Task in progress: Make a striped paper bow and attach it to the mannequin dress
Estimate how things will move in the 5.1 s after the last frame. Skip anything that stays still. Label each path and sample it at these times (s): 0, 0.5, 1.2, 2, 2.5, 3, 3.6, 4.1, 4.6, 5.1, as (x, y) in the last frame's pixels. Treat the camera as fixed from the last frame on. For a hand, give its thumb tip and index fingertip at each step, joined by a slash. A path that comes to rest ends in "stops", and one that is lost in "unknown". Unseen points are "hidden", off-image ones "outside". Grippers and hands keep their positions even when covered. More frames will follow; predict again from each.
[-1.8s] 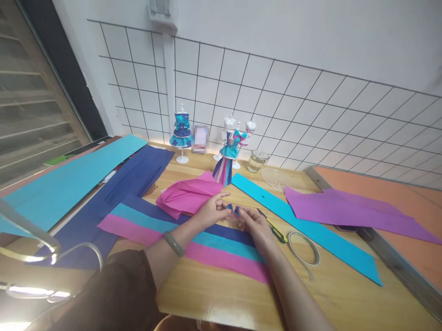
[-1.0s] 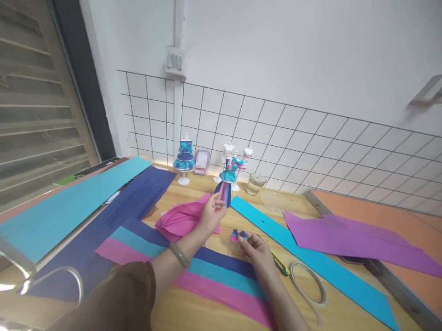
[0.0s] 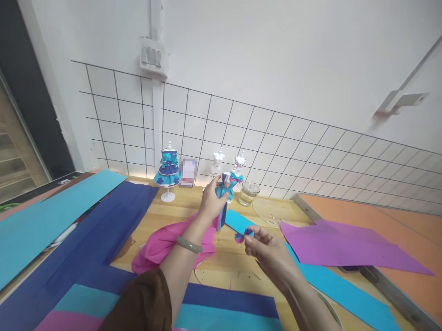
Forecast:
small striped paper bow: (244, 235) (248, 211) (259, 205) (265, 209) (264, 208) (264, 208) (263, 209) (260, 209) (258, 208) (256, 208)
mini mannequin in long striped dress: (223, 198) (235, 211) (249, 220) (252, 224) (251, 225) (251, 225) (249, 225) (246, 225) stops
left hand: (227, 193)/(221, 175) (241, 197)/(233, 177) (257, 207)/(251, 185) (262, 212)/(257, 188) (263, 213)/(260, 189) (261, 211)/(258, 188) (263, 216)/(262, 192) (261, 211)/(259, 193) (258, 210)/(258, 192) (257, 212)/(256, 193)
right hand: (246, 236)/(245, 236) (251, 213)/(250, 211) (264, 208)/(262, 206) (270, 210)/(272, 207) (269, 209)/(274, 202) (269, 209)/(274, 201) (268, 209)/(273, 201) (264, 209)/(266, 202) (264, 209)/(263, 202) (260, 208)/(260, 204)

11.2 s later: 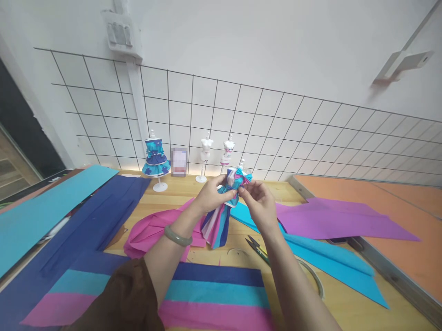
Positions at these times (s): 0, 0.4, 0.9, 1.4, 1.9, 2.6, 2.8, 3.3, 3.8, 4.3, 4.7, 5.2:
small striped paper bow: (236, 191) (235, 191) (236, 192) (235, 192) (235, 192) (235, 192) (236, 191) (232, 189) (231, 182) (234, 187) stops
mini mannequin in long striped dress: (225, 204) (223, 203) (224, 204) (224, 204) (224, 204) (223, 204) (223, 204) (222, 202) (223, 195) (229, 202) (230, 207) (231, 209)
left hand: (236, 192)/(238, 183) (234, 191)/(237, 181) (235, 191)/(239, 182) (233, 191)/(238, 181) (235, 193)/(240, 187) (235, 191)/(239, 183) (235, 186)/(238, 184) (231, 181)/(232, 178) (228, 178)/(228, 172) (233, 180)/(235, 176) (237, 182)/(238, 181) (238, 184)/(237, 184)
right hand: (241, 189)/(245, 184) (239, 191)/(243, 184) (239, 191)/(242, 183) (238, 191)/(241, 183) (239, 190)/(242, 189) (245, 186)/(245, 183) (247, 186)/(244, 183) (246, 185)/(242, 184) (241, 188)/(239, 184) (250, 184)/(249, 186) (243, 186)/(252, 187) (242, 189)/(247, 193)

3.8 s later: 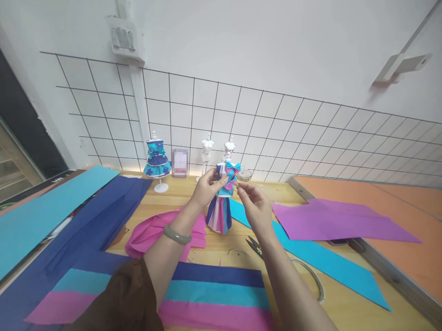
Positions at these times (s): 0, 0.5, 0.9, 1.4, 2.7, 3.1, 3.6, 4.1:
small striped paper bow: (231, 183) (235, 188) (237, 190) (237, 190) (235, 190) (234, 189) (232, 186) (232, 186)
mini mannequin in long striped dress: (223, 196) (229, 203) (230, 208) (231, 210) (228, 206) (226, 205) (225, 201) (225, 201)
left hand: (229, 179)/(229, 173) (233, 181)/(236, 177) (237, 183)/(238, 182) (239, 185)/(238, 185) (235, 183)/(236, 183) (233, 182)/(235, 180) (229, 179)/(230, 178) (233, 184)/(231, 180)
right hand: (241, 189)/(239, 185) (250, 185)/(249, 187) (243, 187)/(252, 188) (243, 189)/(247, 194) (240, 190)/(239, 190) (241, 190)/(235, 189) (240, 193)/(233, 185) (237, 195)/(230, 187)

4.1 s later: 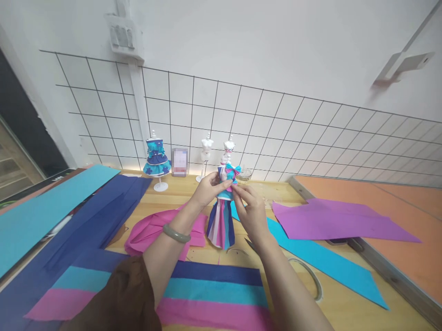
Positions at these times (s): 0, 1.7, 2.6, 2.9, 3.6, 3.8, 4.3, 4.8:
small striped paper bow: (231, 185) (232, 186) (235, 189) (237, 192) stops
left hand: (232, 183)/(230, 179) (232, 185)/(231, 178) (235, 189)/(236, 180) (237, 191)/(239, 182) (239, 196)/(242, 186) (238, 196)/(241, 187) (238, 195)/(240, 183) (237, 193)/(239, 183)
right hand: (236, 194)/(229, 186) (273, 203)/(272, 204) (243, 191)/(246, 190) (242, 192)/(246, 189) (243, 194)/(244, 193) (243, 194)/(241, 191) (245, 195)/(238, 190) (245, 193)/(238, 188)

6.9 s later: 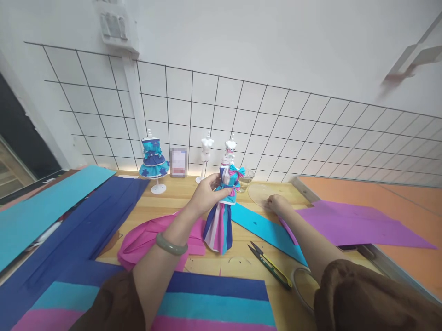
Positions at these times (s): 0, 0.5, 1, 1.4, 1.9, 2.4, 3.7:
mini mannequin in long striped dress: (224, 202) (225, 203) (224, 202) (225, 203) (234, 213) (239, 219) (239, 221)
left hand: (234, 191)/(233, 180) (236, 192)/(234, 181) (234, 191)/(233, 180) (236, 192)/(234, 181) (244, 196)/(246, 185) (250, 199)/(252, 190) (253, 206)/(255, 192)
right hand: (266, 203)/(267, 200) (266, 203)/(266, 201) (273, 204)/(270, 202) (279, 190)/(280, 191) (264, 203)/(266, 204) (257, 204)/(259, 205) (257, 205)/(263, 204)

